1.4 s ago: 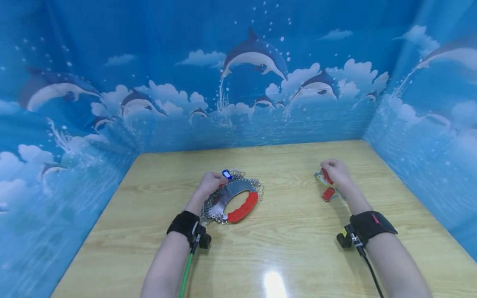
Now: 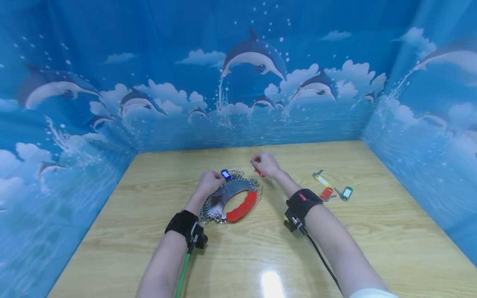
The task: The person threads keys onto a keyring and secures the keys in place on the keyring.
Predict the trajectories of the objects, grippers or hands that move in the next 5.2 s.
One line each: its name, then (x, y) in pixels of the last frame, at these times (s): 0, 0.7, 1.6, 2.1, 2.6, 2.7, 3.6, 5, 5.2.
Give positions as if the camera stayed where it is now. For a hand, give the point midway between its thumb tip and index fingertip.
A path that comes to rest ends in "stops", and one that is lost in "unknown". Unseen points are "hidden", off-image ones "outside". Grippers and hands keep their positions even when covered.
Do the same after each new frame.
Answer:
key with red tag: (258, 170) (238, 186) (234, 187) stops
right hand: (250, 162) (230, 178) (227, 179) stops

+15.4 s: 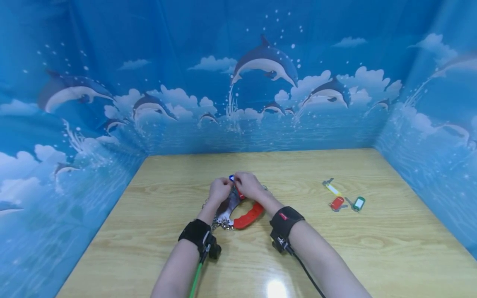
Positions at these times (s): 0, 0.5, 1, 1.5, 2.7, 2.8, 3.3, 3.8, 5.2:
key with red tag: (240, 193) (240, 193) (240, 193) (240, 195) (239, 185) (238, 185) (227, 185) (219, 188) (219, 184)
left hand: (230, 186) (230, 187) (229, 187) (229, 188) (229, 188) (228, 188) (220, 192) (209, 194) (215, 200)
right hand: (234, 182) (233, 183) (233, 183) (232, 185) (235, 178) (235, 178) (228, 179) (235, 177) (324, 185)

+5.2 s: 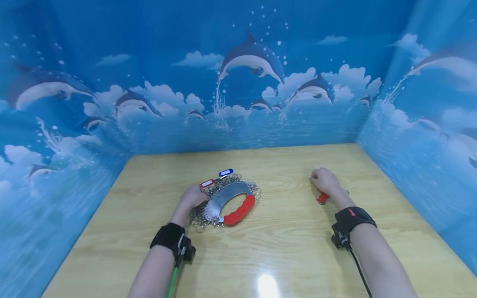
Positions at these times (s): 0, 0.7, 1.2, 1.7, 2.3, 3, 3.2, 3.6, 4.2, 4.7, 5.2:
key with yellow tag: hidden hidden hidden (312, 168) (260, 186) (246, 192) hidden hidden hidden hidden hidden
left hand: (204, 199) (204, 192) (202, 191) (206, 184) (216, 183) (214, 188) (215, 188) (215, 184) (216, 188) stops
right hand: (311, 180) (312, 178) (315, 180) (312, 163) (255, 180) (238, 185) (235, 187) (231, 188) (225, 190) stops

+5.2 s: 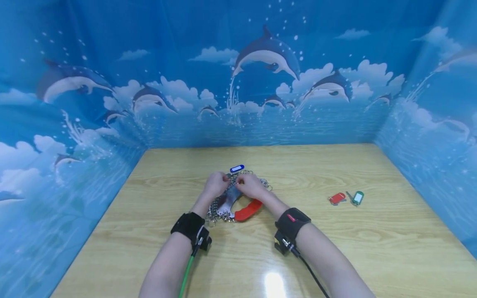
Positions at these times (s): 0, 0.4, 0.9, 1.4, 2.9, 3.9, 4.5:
key with yellow tag: hidden hidden (237, 191) (237, 191) (236, 193) (232, 184) (231, 180)

